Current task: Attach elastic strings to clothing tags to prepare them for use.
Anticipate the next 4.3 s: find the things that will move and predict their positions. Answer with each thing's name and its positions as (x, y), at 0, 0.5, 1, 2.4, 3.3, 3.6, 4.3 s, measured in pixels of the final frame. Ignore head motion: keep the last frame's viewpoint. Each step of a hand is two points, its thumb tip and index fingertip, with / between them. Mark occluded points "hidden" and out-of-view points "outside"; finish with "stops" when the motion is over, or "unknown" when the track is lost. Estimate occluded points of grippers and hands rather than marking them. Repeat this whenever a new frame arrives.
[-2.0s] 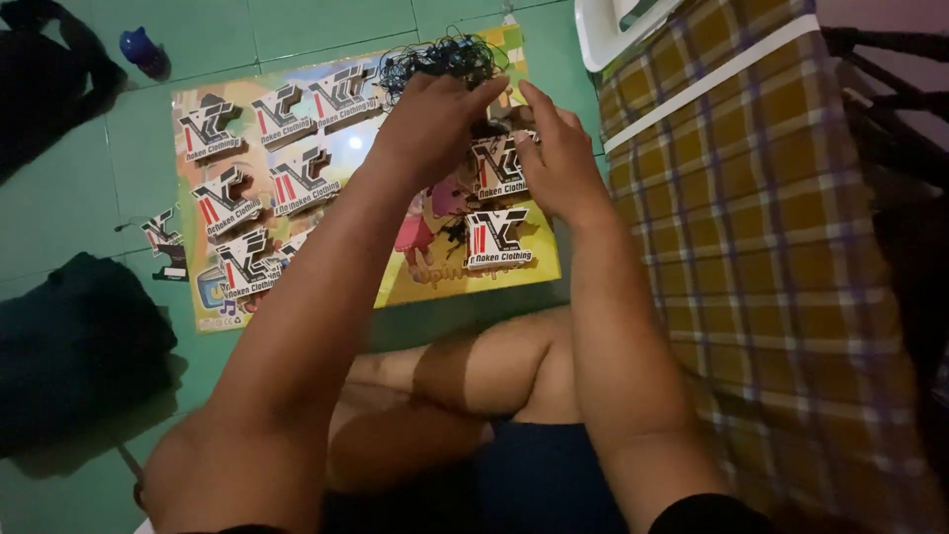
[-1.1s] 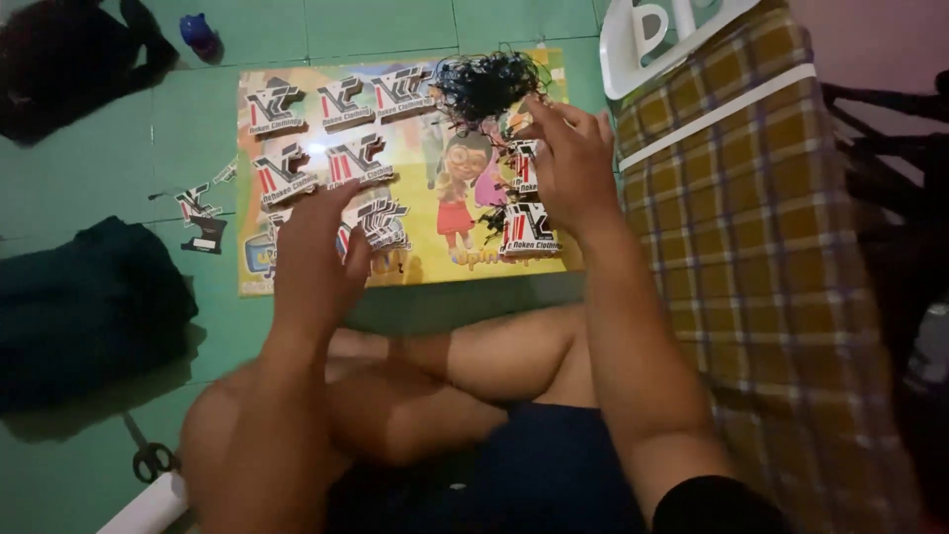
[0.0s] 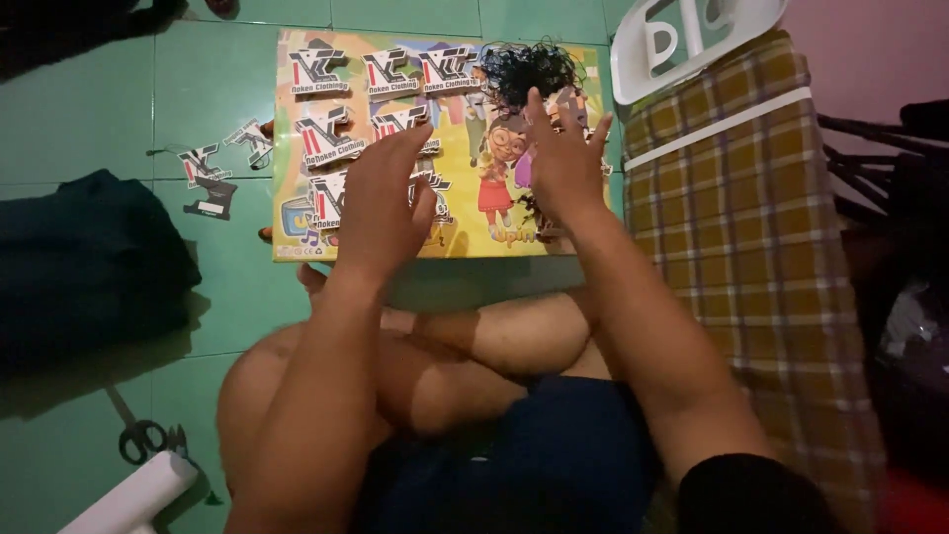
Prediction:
stack of printed clothing tags: (427, 199) (427, 199) (427, 199) (436, 204) (434, 210) (434, 209) (435, 146)
left hand: (423, 183)/(430, 130) (426, 184)/(434, 131) (426, 185)/(435, 133) (379, 202)/(379, 171) (325, 225)/(311, 177) (247, 197)/(217, 160) (247, 139)/(225, 100)
right hand: (550, 158)/(532, 91) (530, 159)/(515, 112) (535, 153)/(543, 127) (447, 223)/(433, 173) (447, 230)/(433, 176) (446, 232)/(439, 183) (441, 193)/(436, 132)

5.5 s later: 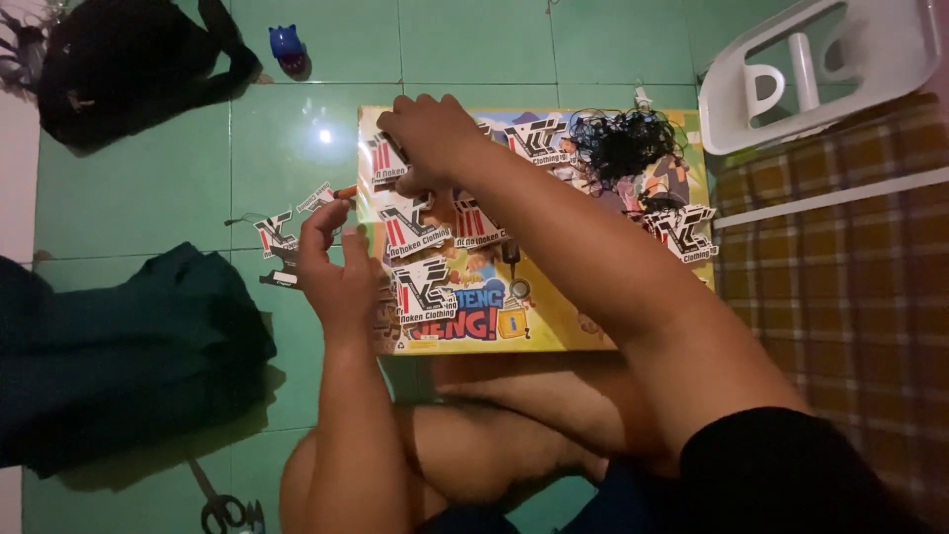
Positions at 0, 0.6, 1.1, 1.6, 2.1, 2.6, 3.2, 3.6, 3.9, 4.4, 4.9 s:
small stack of printed clothing tags: (477, 220) (477, 220) (489, 220) (481, 153) (474, 154) (477, 150) stops
black elastic string: hidden hidden hidden hidden hidden hidden hidden (591, 102) (601, 88) (592, 272) (588, 327)
left hand: (348, 231)/(343, 207) (370, 233)/(366, 206) (366, 233)/(361, 206) (363, 230)/(361, 208) (365, 230)/(361, 207) (364, 231)/(361, 208) (365, 229)/(363, 207) (368, 228)/(364, 206) (370, 231)/(367, 209) (538, 321)/(534, 275) (542, 334)/(543, 333)
right hand: (406, 192)/(396, 143) (483, 231)/(466, 175) (495, 255)/(487, 203) (470, 198)/(492, 142) (464, 192)/(440, 101) (422, 189)/(391, 117) (604, 96)/(599, 91) (594, 108)/(591, 108) (614, 75)/(609, 78) (605, 276)/(598, 267) (631, 324)/(625, 323)

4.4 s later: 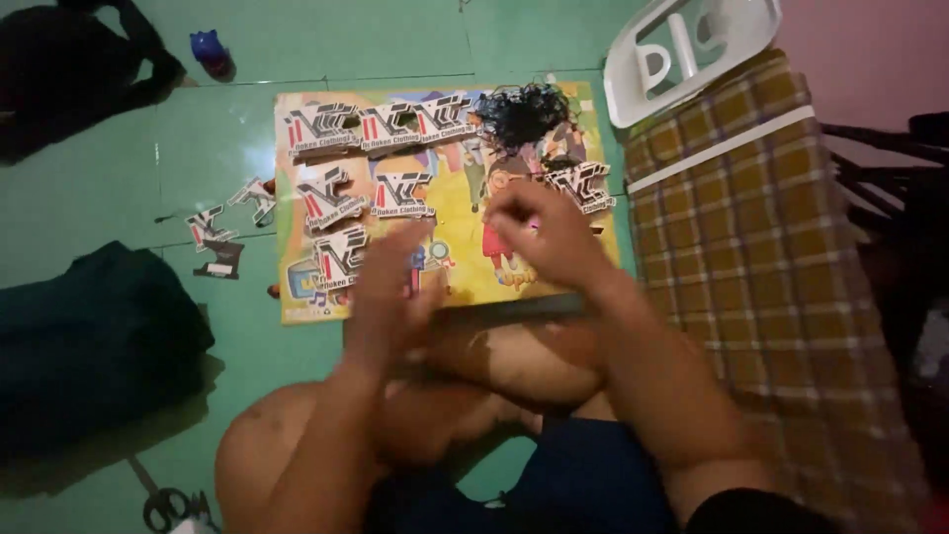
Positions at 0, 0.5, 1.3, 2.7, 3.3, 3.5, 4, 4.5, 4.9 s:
black elastic string: (483, 220) (490, 274) (484, 251) (476, 258) (490, 239) (491, 235) (494, 239) (483, 263) (476, 276)
printed Noken Clothing tag: (403, 194) (403, 194) (403, 194) (404, 196) (465, 250) (470, 255) (478, 267) (474, 275) (471, 286)
left hand: (443, 272)/(431, 226) (448, 283)/(450, 284) (414, 233)/(404, 189) (395, 225)/(395, 170) (456, 276)/(475, 195) (460, 283)/(488, 197) (463, 284)/(503, 213) (496, 296)/(469, 240) (473, 276)/(478, 274)
right hand: (494, 221)/(488, 214) (529, 267)/(523, 267) (490, 256)/(489, 259) (482, 263)/(482, 264) (496, 246)/(494, 250) (498, 243)/(496, 247) (495, 244)/(494, 250) (492, 263)/(486, 260) (483, 275)/(476, 273)

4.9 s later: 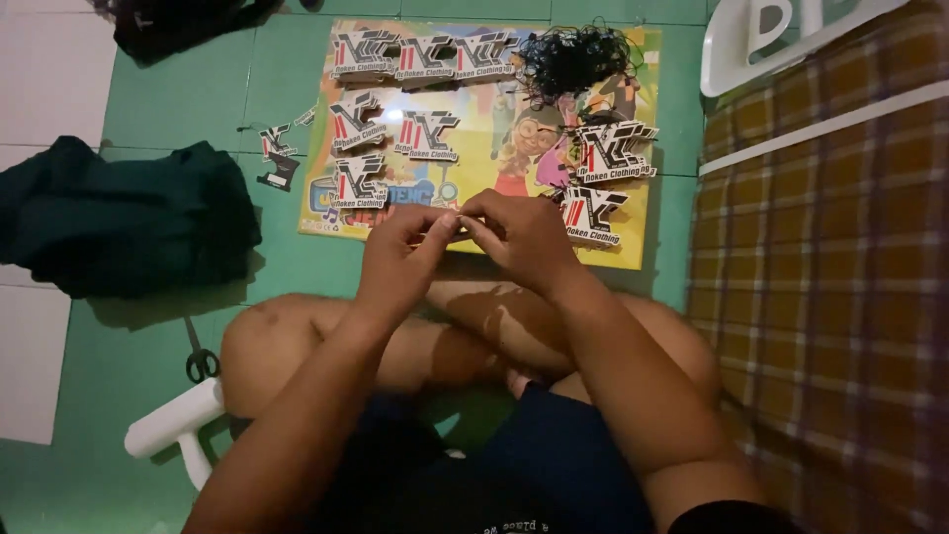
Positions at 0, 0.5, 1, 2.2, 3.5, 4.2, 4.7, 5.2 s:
black elastic string: (457, 217) (454, 223) (456, 218) (453, 198) (453, 331) (443, 401) (422, 411) (441, 435)
printed Noken Clothing tag: (452, 227) (454, 234) (459, 224) (449, 219) (460, 354) (474, 413) (430, 441) (428, 467)
left hand: (452, 215)/(461, 216) (448, 223)/(461, 224) (443, 220)/(448, 220) (454, 248)/(438, 197) (449, 322)/(457, 329) (408, 399)/(419, 406) (392, 400)/(409, 400) (434, 467)/(436, 453)
right hand: (464, 216)/(456, 213) (457, 225)/(456, 221) (456, 225)/(456, 202) (459, 195)/(454, 196) (454, 335)/(458, 320) (476, 402)/(492, 421) (465, 408)/(478, 426) (454, 424)/(459, 410)

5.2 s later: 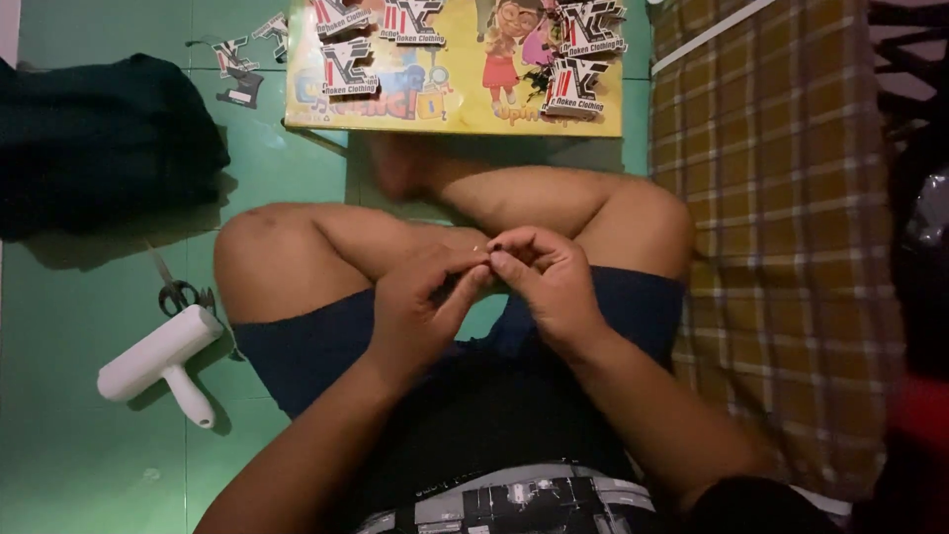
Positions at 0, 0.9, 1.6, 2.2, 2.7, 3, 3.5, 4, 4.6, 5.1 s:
black elastic string: (486, 254) (504, 257) (466, 54) (471, 23) (473, 32) (474, 32) (473, 48) (466, 39) stops
printed Noken Clothing tag: (477, 285) hidden hidden hidden hidden (477, 104) (485, 95) hidden hidden hidden
left hand: (493, 262)/(493, 250) (506, 276)/(499, 255) (460, 59)/(455, 7) (479, 16)/(472, 14) (470, 24)/(469, 30) (480, 28)/(479, 30) (481, 54)/(471, 46) (465, 41)/(458, 42) (461, 51)/(470, 53) (449, 47)/(458, 54)
right hand: (490, 256)/(491, 247) (504, 267)/(506, 240) (479, 56)/outside (482, 25)/outside (479, 21)/(476, 16) (484, 22)/(484, 13) (483, 28)/(486, 20) (483, 25)/(481, 25) stops

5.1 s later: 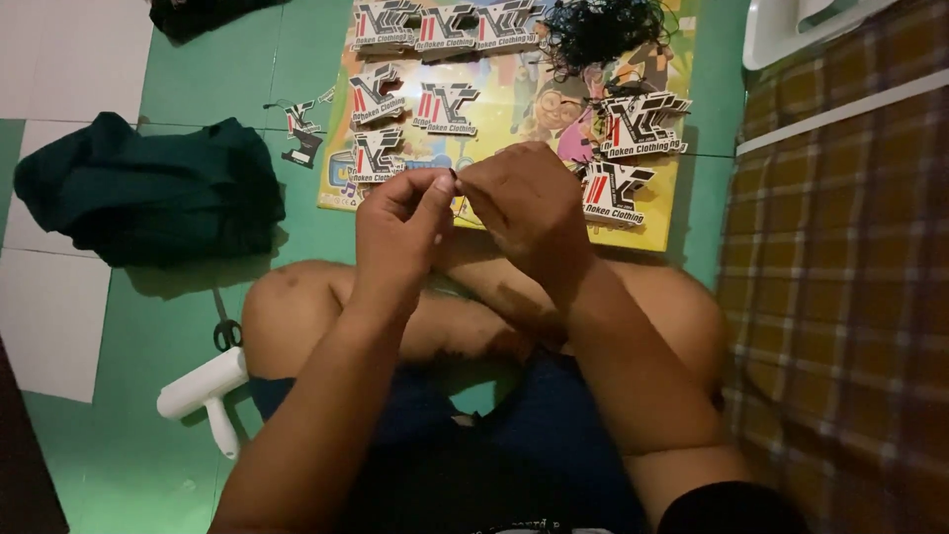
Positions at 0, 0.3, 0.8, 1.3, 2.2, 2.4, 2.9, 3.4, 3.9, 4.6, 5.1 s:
black elastic string: (454, 177) (448, 177) (447, 188) (427, 166) (464, 208) (480, 206) (500, 167) (527, 107) (510, 104) stops
printed Noken Clothing tag: hidden hidden (461, 247) (445, 184) (454, 219) (469, 214) (507, 202) (541, 140) stops
printed Noken Clothing tag: (448, 110) (448, 110) (448, 110) (448, 110) (448, 110) (448, 110) (448, 110) (448, 110) (448, 110) (448, 114) (396, 98)
left hand: (442, 179)/(456, 181) (445, 175)/(453, 179) (441, 183)/(445, 188) (404, 165)/(409, 181) (474, 221)/(471, 209) (481, 218)/(483, 220) (492, 160)/(501, 169) (533, 80)/(541, 77) (438, 87)/(447, 49) (436, 144)/(439, 97) (411, 142)/(382, 89)
right hand: (464, 178)/(452, 181) (457, 177)/(445, 180) (442, 195)/(442, 189) (467, 166)/(467, 156) (472, 201)/(455, 195) (484, 197)/(466, 193) (510, 175)/(502, 163) (552, 126)/(547, 119) (571, 100)/(563, 77) (611, 84)/(609, 69) (562, 91)/(558, 85)

